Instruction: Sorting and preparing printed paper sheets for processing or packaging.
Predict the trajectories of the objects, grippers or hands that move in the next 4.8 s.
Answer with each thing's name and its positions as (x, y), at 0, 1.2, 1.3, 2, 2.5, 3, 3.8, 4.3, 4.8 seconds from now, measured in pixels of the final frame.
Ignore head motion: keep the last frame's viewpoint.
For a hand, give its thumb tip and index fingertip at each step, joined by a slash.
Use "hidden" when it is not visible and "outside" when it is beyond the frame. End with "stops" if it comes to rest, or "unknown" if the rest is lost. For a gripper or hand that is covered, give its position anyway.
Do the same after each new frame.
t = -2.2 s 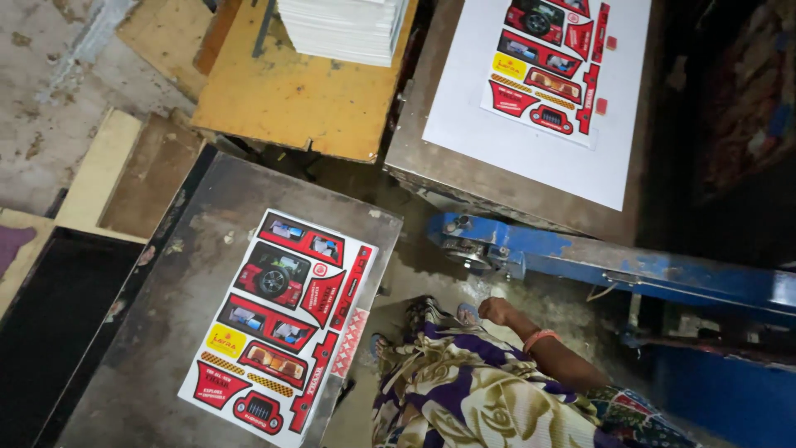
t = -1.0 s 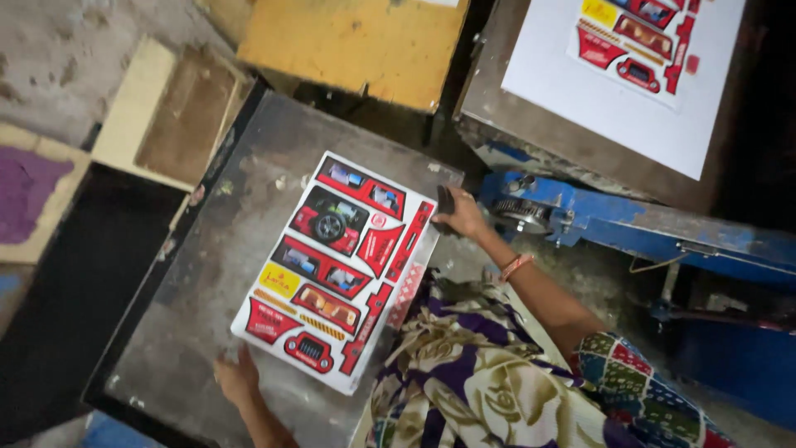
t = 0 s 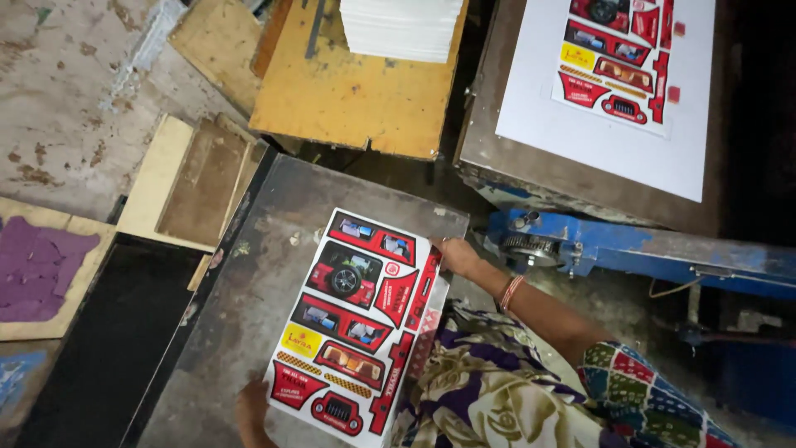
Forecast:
stack of red car sticker sheets: (352, 324) (354, 324) (354, 323) (353, 323) (354, 323) (353, 322) (348, 318) (337, 308) (337, 308)
left hand: (268, 380)/(265, 373) (273, 372)/(264, 364) (272, 372)/(264, 365) (272, 373)/(265, 366) (271, 374)/(263, 368) (271, 373)/(262, 366) (269, 369)/(260, 363) (257, 358)/(244, 353) (336, 302)/(321, 291)
right hand: (442, 268)/(433, 243) (442, 271)/(432, 241) (443, 271)/(432, 243) (442, 267)/(433, 245) (443, 267)/(431, 243) (442, 266)/(432, 241) (476, 278)/(480, 255) (452, 254)/(452, 251) (436, 271)/(432, 262)

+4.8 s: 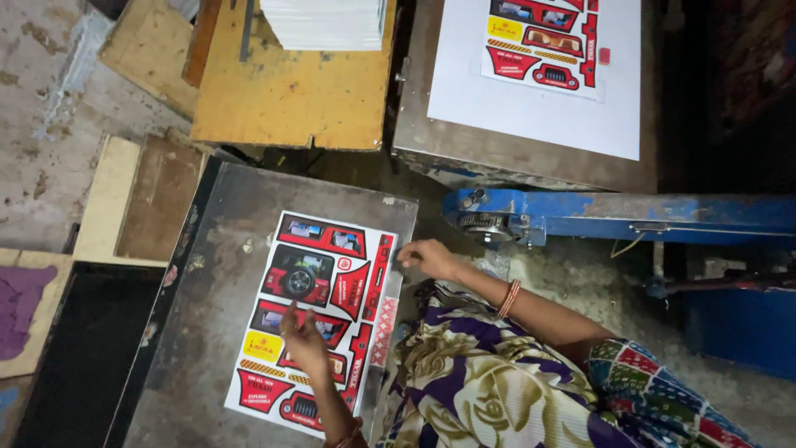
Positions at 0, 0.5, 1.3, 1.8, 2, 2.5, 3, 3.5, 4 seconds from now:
red car sticker sheet: (545, 25) (545, 25) (545, 25) (545, 25) (545, 25) (545, 25) (545, 25) (424, 95) (306, 331)
left hand: (308, 310)/(291, 302) (374, 277)/(373, 264) (338, 274)/(353, 273) (406, 338)/(399, 271) (405, 261)/(420, 253) (463, 209)/(472, 207) (444, 178)/(444, 176) (389, 203)/(398, 202) (289, 424)/(290, 421)
right hand: (404, 263)/(400, 255) (386, 301)/(363, 277) (380, 312)/(367, 303) (408, 283)/(391, 274) (437, 262)/(425, 249) (514, 215)/(514, 212) outside (425, 204)/(416, 168) (383, 314)/(357, 291)

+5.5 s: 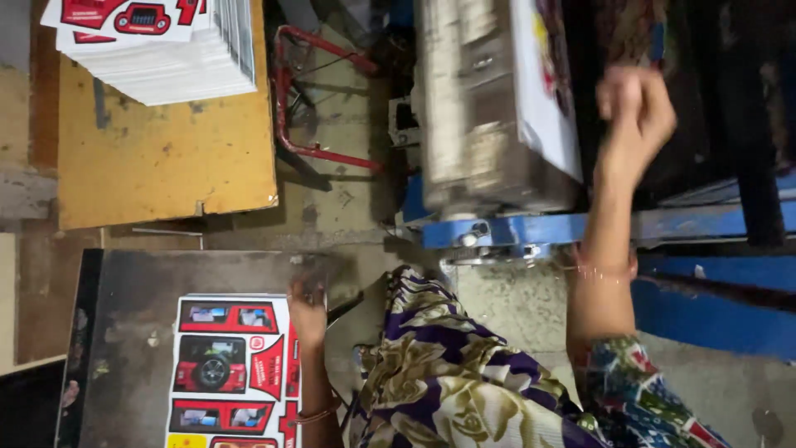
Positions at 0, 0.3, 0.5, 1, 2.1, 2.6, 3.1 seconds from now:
red car sticker sheet: (550, 50) (441, 65) (330, 200) (261, 417) (240, 392) stops
red car sticker sheet: hidden hidden hidden (471, 112) hidden (551, 22) (268, 299)
left hand: (320, 286)/(308, 272) (342, 280)/(338, 268) (302, 293)/(303, 296) outside (264, 363)/(248, 358) (371, 254)/(362, 240) (227, 398)/(223, 405)
right hand: (610, 82)/(594, 83) (401, 160)/(422, 130) (315, 326)/(310, 282) (310, 410)/(285, 391) (407, 281)/(401, 274) (531, 61)/(544, 59) (315, 330)/(304, 310)

